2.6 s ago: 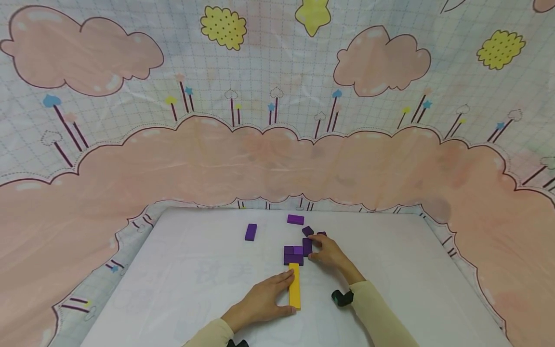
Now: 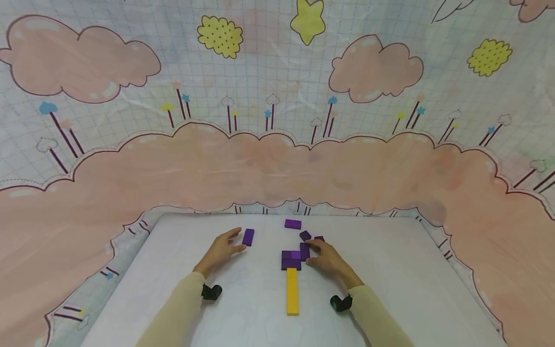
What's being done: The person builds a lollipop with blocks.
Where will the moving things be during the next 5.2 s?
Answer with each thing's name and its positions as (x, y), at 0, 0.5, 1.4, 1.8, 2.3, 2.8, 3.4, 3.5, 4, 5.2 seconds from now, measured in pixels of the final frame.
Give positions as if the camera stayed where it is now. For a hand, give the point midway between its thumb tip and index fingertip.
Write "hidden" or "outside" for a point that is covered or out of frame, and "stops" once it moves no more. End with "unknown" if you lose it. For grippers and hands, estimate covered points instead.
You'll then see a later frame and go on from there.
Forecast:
purple rectangular block: (248, 237) (248, 237) (248, 238) (249, 241) (252, 242) (257, 245) (264, 247) (266, 247) (272, 249) (277, 253)
left hand: (238, 236) (243, 236) (242, 238) (244, 240) (248, 241) (252, 245) (259, 247) (261, 247) (267, 250) (271, 252)

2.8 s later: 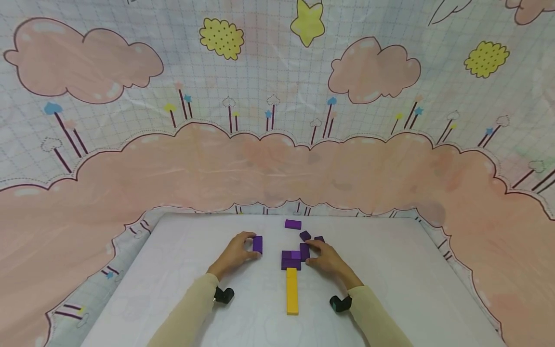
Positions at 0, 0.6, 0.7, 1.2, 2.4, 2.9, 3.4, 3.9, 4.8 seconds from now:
purple rectangular block: (258, 245) (264, 247) (266, 247) (272, 249) (277, 253) stops
left hand: (253, 244) (259, 247) (261, 247) (267, 250) stops

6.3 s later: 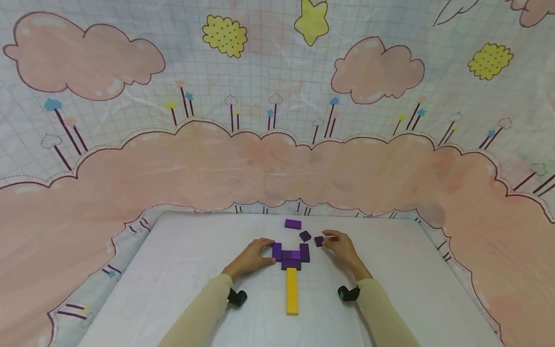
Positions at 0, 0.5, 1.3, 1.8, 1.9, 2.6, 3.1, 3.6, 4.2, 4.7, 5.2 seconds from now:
small purple square block: (319, 241) (319, 241) (319, 243) (317, 243) (318, 243) (310, 239) (302, 240) (294, 240) (288, 242) stops
right hand: (317, 238) (318, 239) (317, 241) (316, 241) (316, 241) (308, 237) (300, 238) (292, 238) (287, 240) stops

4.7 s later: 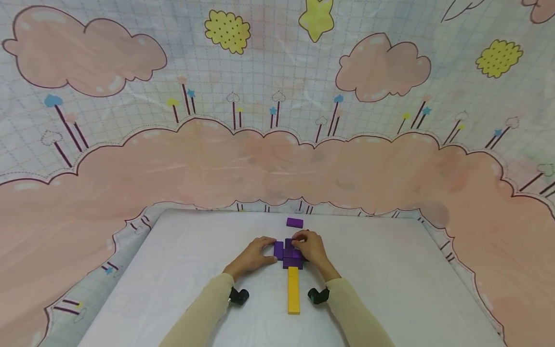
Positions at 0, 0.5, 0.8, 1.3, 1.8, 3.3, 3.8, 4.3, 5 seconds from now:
right hand: (287, 240) (286, 240) (285, 240) (284, 241) (283, 241) (300, 230) stops

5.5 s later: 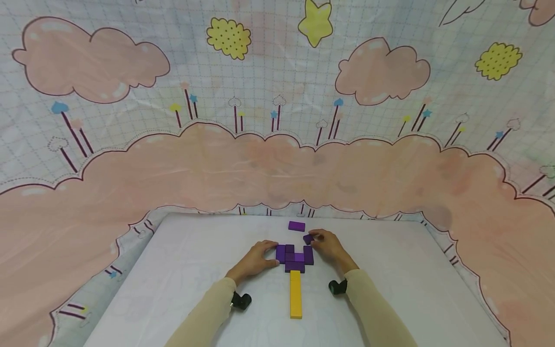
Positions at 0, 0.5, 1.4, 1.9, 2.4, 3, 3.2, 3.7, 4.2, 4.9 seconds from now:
small purple square block: (309, 238) (309, 238) (312, 238) (307, 241) (303, 243) (300, 246) stops
right hand: (305, 238) (306, 238) (308, 238) (304, 241) (299, 243) (296, 246) (296, 246) (296, 247) (296, 246) (300, 233)

